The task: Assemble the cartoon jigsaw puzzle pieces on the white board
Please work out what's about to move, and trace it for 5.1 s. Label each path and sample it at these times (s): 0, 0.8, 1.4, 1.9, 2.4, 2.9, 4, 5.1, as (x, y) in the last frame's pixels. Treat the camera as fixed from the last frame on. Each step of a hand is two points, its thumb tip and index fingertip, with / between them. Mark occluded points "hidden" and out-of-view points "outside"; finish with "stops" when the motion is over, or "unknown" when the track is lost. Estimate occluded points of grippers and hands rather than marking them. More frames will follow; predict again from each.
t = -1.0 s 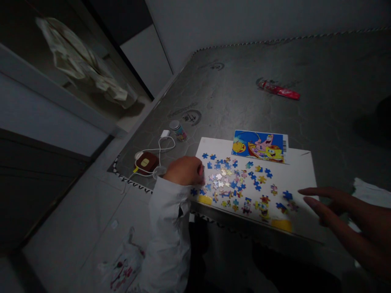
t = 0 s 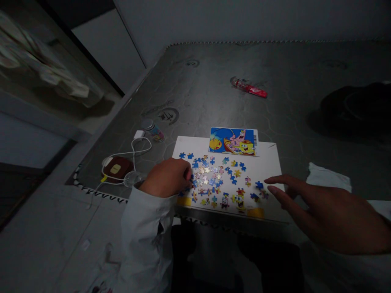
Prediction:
left hand: (187, 186)/(185, 183) (196, 174)/(196, 170) (202, 172)/(202, 168) (201, 173)/(202, 168) (194, 170)/(195, 165) (190, 167)/(190, 162) (201, 187)/(205, 187) (181, 183)/(182, 181)
right hand: (272, 188)/(265, 184) (275, 185)/(267, 182) (278, 186)/(268, 183) (275, 186)/(267, 184) (275, 186)/(272, 182) (267, 188)/(266, 185) (292, 185)/(285, 188) (269, 188)/(264, 197)

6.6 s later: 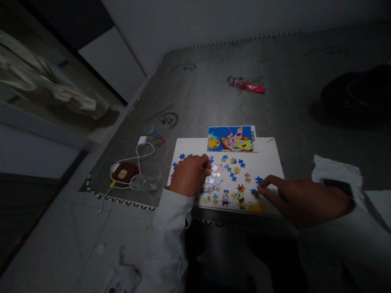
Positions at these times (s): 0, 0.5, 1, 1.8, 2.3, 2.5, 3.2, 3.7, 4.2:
yellow SpongeBob face puzzle section: (239, 198) (239, 198) (241, 197) (244, 196) stops
left hand: (206, 171)/(208, 169) (246, 182)/(247, 178) (248, 189)/(244, 182) (242, 203)/(235, 190) (242, 203)/(235, 189) (243, 204)/(236, 189) (220, 191)/(221, 184) (223, 202)/(226, 186) (224, 200)/(223, 187)
right hand: (257, 188)/(262, 190) (259, 188)/(257, 185) (258, 192)/(257, 194) (250, 192)/(255, 194) (249, 192)/(258, 194) (255, 191)/(263, 194) (261, 187)/(271, 193) (259, 191)/(270, 196) (259, 191)/(268, 196)

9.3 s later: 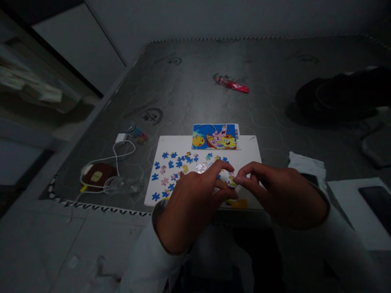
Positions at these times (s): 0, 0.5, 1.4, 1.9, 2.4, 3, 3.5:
yellow SpongeBob face puzzle section: (232, 181) (233, 181) (227, 195) (231, 194) (234, 194) (231, 191) (231, 190)
left hand: (231, 190)/(234, 173) (231, 189)/(233, 175) (218, 203)/(218, 192) (229, 198)/(222, 189) (227, 200)/(225, 190) (224, 195)/(223, 184) (225, 195)/(223, 184)
right hand: (233, 174)/(238, 182) (232, 173)/(238, 182) (236, 194)/(243, 195) (237, 187)/(238, 192) (239, 187)/(241, 191) (235, 185)/(238, 188) (234, 186)/(239, 188)

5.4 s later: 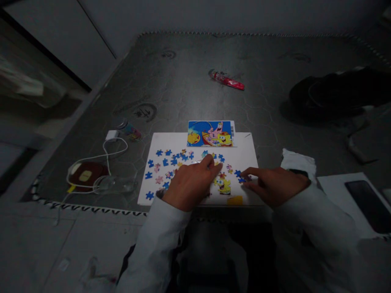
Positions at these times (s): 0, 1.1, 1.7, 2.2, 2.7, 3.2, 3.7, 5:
yellow SpongeBob face puzzle section: (224, 186) (224, 186) (230, 186) (236, 186) (233, 186) stops
blue and yellow puzzle piece: (242, 180) (239, 166) (239, 166) (241, 163) (243, 163) (243, 163) (243, 163) hidden
pink and yellow puzzle piece: (230, 169) hidden (252, 166) (252, 166) (252, 166) (252, 166) (252, 166) hidden
left hand: (205, 180)/(218, 165) (210, 185)/(218, 177) (225, 183)/(229, 177) (227, 185)/(226, 183) (192, 176)/(190, 180) (186, 183)/(191, 179) (171, 180)/(176, 171) (205, 194)/(203, 182)

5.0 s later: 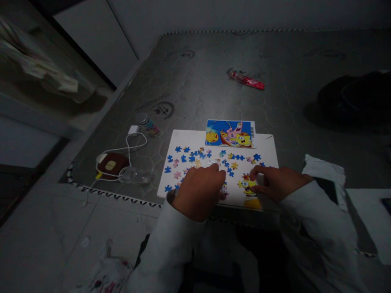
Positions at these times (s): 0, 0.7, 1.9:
left hand: (220, 193)/(218, 181) (223, 184)/(221, 174) (190, 169)/(190, 167)
right hand: (252, 187)/(252, 181) (250, 188)/(250, 181) (242, 177)/(241, 163)

